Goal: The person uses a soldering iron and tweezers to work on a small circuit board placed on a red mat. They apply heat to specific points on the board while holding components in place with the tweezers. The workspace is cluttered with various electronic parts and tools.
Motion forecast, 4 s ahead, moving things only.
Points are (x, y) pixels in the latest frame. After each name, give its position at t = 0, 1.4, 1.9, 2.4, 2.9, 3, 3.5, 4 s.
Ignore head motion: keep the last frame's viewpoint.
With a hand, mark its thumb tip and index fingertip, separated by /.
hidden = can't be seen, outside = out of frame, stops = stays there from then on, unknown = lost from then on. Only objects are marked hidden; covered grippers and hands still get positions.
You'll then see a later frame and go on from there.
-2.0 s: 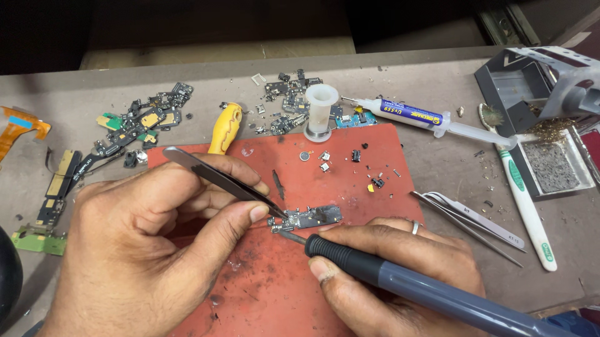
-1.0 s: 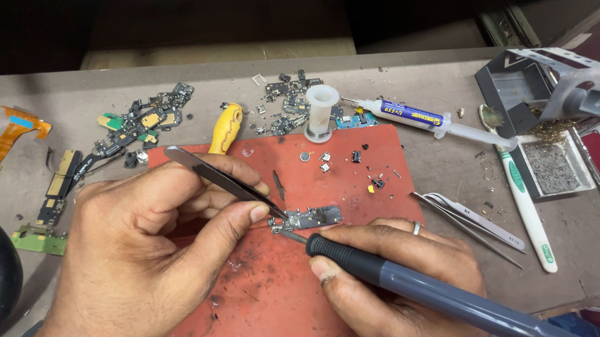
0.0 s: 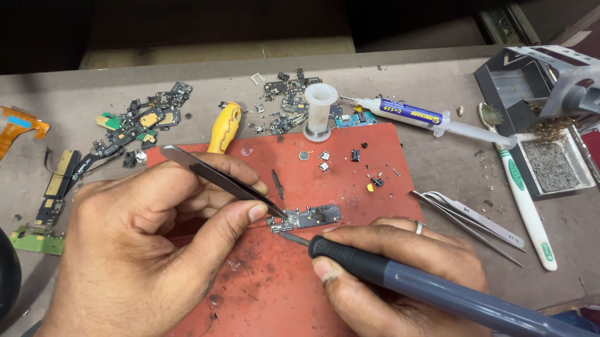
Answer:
blue-grey soldering iron with black grip: (427, 290) (432, 288) (437, 288) (439, 287) (438, 285) stops
left hand: (251, 209)/(238, 200) (249, 209)/(228, 217) (247, 207)/(226, 218) (250, 209)/(236, 209) (247, 208)/(229, 216) (249, 209)/(238, 203) (246, 207)/(231, 213) (246, 207)/(221, 224)
right hand: (327, 273)/(328, 237) (333, 266)/(336, 233) (337, 268)/(340, 232) (339, 269)/(341, 236) (341, 261)/(345, 229) stops

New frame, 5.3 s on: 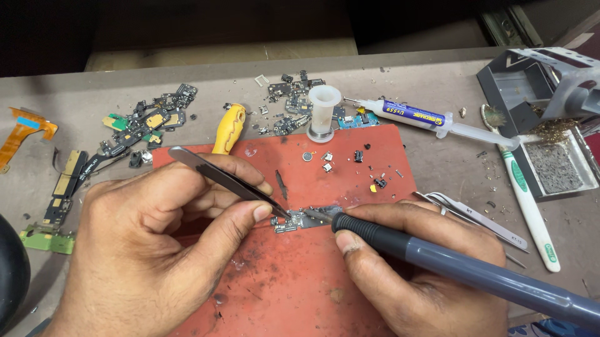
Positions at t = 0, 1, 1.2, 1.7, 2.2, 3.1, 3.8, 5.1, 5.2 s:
left hand: (249, 210)/(240, 210) (250, 210)/(229, 220) (250, 209)/(229, 222) (252, 207)/(231, 221) (252, 209)/(232, 217) (251, 210)/(234, 215) (251, 210)/(237, 212) (250, 210)/(232, 218) (252, 210)/(235, 217)
right hand: (350, 239)/(353, 214) (350, 243)/(353, 216) (361, 239)/(366, 213) (361, 240)/(363, 217) (362, 238)/(365, 216) (363, 243)/(365, 220) (363, 242)/(365, 221) (347, 248)/(351, 219) (349, 246)/(352, 220)

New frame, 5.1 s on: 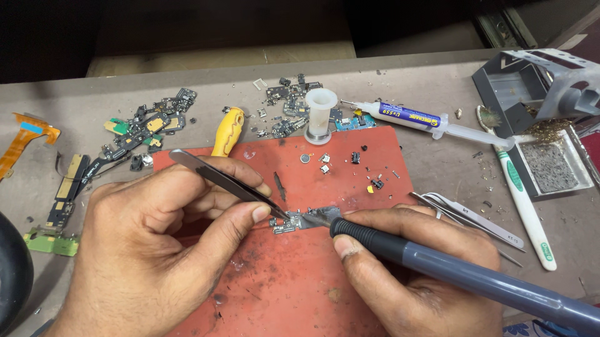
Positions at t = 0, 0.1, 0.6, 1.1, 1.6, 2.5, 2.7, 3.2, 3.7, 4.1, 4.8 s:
blue-grey soldering iron with black grip: (445, 269) (447, 270) (448, 269) (447, 268) (447, 268) (483, 267) (486, 267) (480, 270) (469, 269) (461, 274) (431, 277)
left hand: (251, 210)/(234, 218) (253, 210)/(236, 217) (252, 210)/(238, 215) (252, 212)/(238, 214) (252, 211)/(241, 211) (253, 209)/(240, 208) (253, 209)/(233, 217) (251, 210)/(241, 210) (257, 213)/(253, 198) (255, 213)/(251, 206) (249, 204)/(218, 220)
right hand: (348, 248)/(351, 219) (349, 247)/(352, 220) (351, 248)/(354, 219) (350, 246)/(353, 219) (349, 246)/(353, 219) (389, 239)/(392, 215) (389, 235)/(393, 210) (389, 236)/(393, 214) (386, 238)/(392, 219) (383, 241)/(392, 210) (356, 247)/(364, 220)

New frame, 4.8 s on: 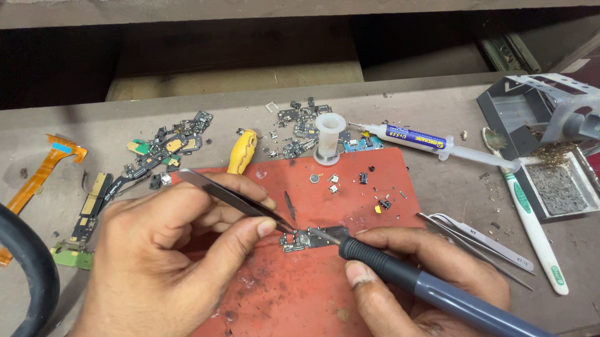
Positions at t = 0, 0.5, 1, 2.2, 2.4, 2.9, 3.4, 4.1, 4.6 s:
blue-grey soldering iron with black grip: (436, 296) (440, 294) (414, 300) (403, 297) (402, 297) (402, 297) (404, 296) (400, 296) (390, 299)
left hand: (258, 225)/(229, 240) (249, 233)/(238, 236) (254, 230)/(227, 238) (251, 232)/(236, 229) (252, 232)/(237, 229) (254, 232)/(239, 224) (251, 231)/(237, 225) (250, 230)/(232, 235) (250, 232)/(236, 227)
right hand: (361, 266)/(369, 238) (363, 266)/(370, 239) (344, 277)/(351, 247) (339, 279)/(341, 247) (339, 281)/(339, 248) (339, 282)/(339, 249) (340, 277)/(340, 245) (337, 279)/(337, 244) (338, 283)/(338, 248)

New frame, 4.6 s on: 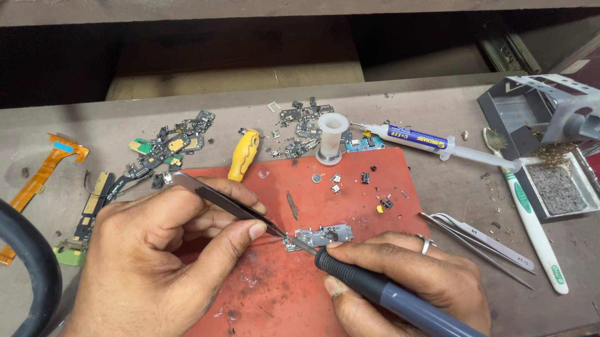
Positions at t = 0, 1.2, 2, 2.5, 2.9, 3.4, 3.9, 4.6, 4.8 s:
blue-grey soldering iron with black grip: (391, 300) (392, 298) (391, 295) (396, 297) (397, 295) (395, 295) (395, 295) (411, 296) (406, 297)
right hand: (338, 283)/(339, 248) (337, 280)/(338, 250) (336, 279)/(337, 246) (339, 278)/(340, 243) (338, 280)/(338, 243) (338, 279)/(336, 242) (337, 279)/(337, 242) (348, 273)/(353, 236) (345, 276)/(350, 242)

